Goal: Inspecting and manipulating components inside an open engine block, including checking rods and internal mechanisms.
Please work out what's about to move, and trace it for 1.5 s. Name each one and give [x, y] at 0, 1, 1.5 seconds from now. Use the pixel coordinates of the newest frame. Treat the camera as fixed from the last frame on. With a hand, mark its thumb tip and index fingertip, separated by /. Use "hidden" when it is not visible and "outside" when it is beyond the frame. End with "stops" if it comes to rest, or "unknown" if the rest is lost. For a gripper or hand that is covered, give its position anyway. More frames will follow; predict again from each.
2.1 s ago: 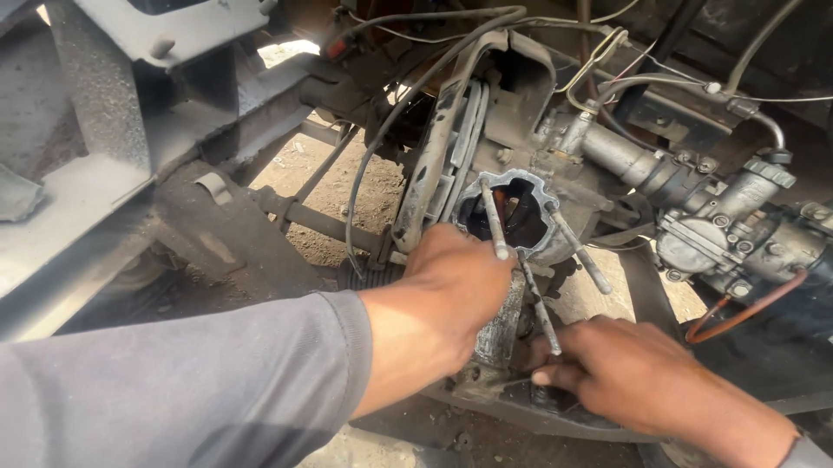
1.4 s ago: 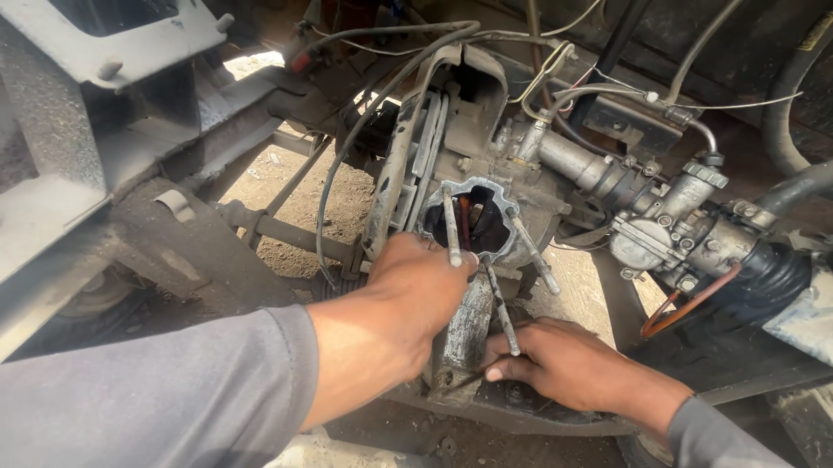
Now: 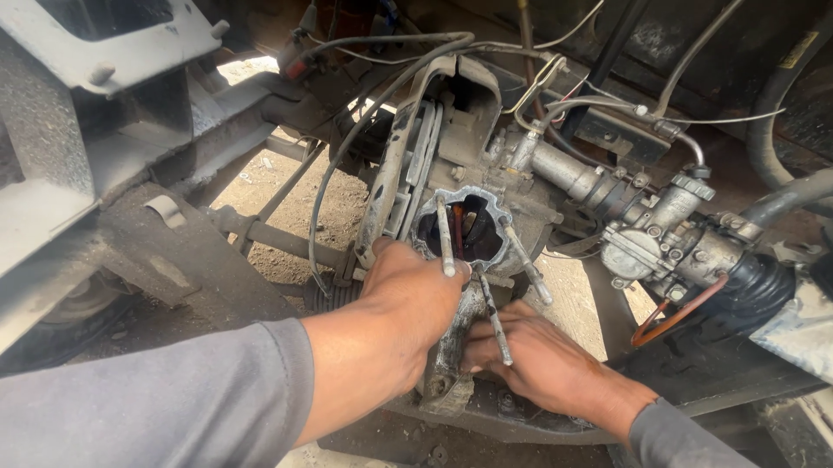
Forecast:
right hand: [486, 373]/[466, 367] [517, 357]/[467, 345] [491, 371]/[452, 358]

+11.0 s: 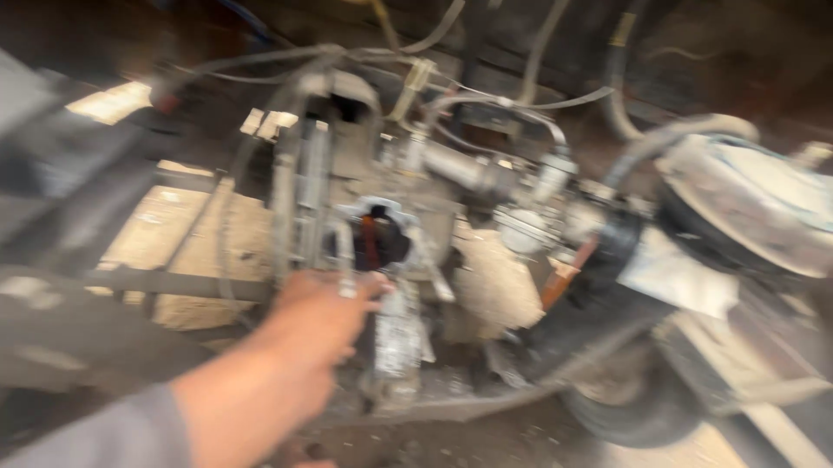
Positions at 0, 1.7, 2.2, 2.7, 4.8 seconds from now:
left hand: [381, 282]/[380, 297] [391, 272]/[399, 295] [387, 275]/[391, 297] [387, 283]/[396, 298] [378, 274]/[383, 295]

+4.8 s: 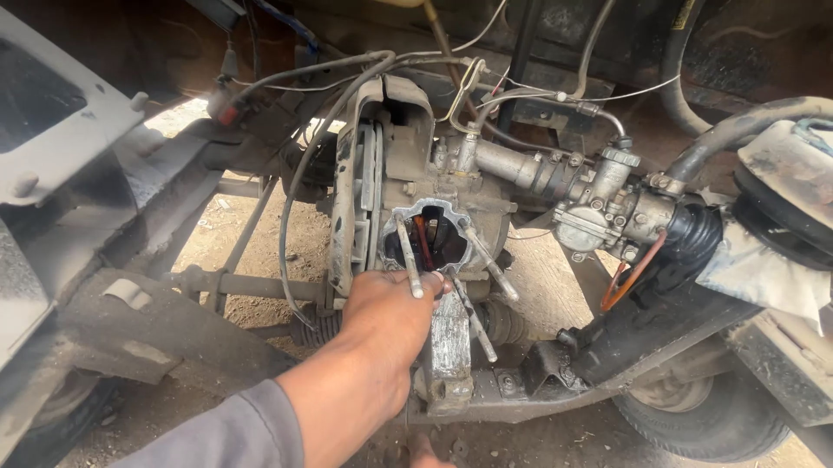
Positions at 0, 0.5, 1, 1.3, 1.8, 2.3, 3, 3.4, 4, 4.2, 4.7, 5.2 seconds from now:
slim metal wrench: hidden [406, 423] [394, 430] [413, 413] [409, 421] hidden hidden hidden [412, 426] [410, 401] [405, 413] [400, 423]
left hand: [441, 273]/[446, 293] [442, 281]/[446, 302] [440, 277]/[445, 294] [441, 279]/[438, 291] [442, 279]/[441, 296] [440, 288]/[440, 298] [439, 286]/[441, 297] [440, 292]/[443, 303] [440, 288]/[445, 299] [441, 289]/[448, 301] [437, 281]/[447, 297] [438, 279]/[447, 301]

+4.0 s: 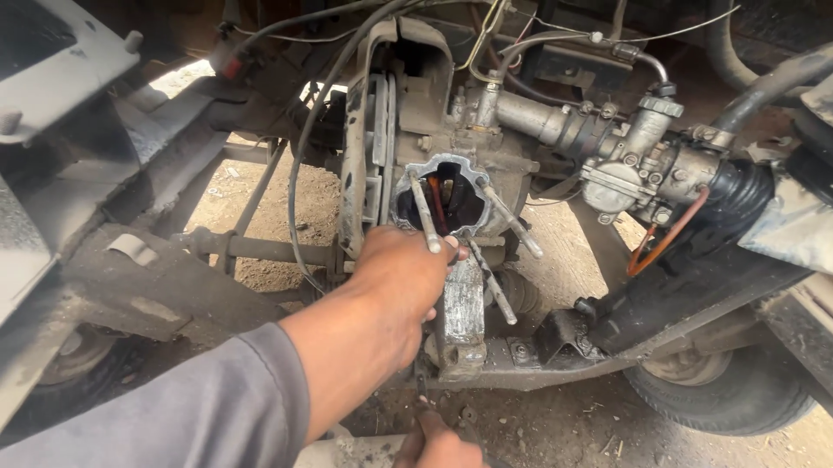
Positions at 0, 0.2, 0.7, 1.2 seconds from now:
slim metal wrench: [422, 386] [420, 361] [414, 374] [409, 384]
right hand: [420, 416]/[423, 398] [415, 399]/[422, 375] [334, 409]/[351, 404] [406, 417]/[411, 399]

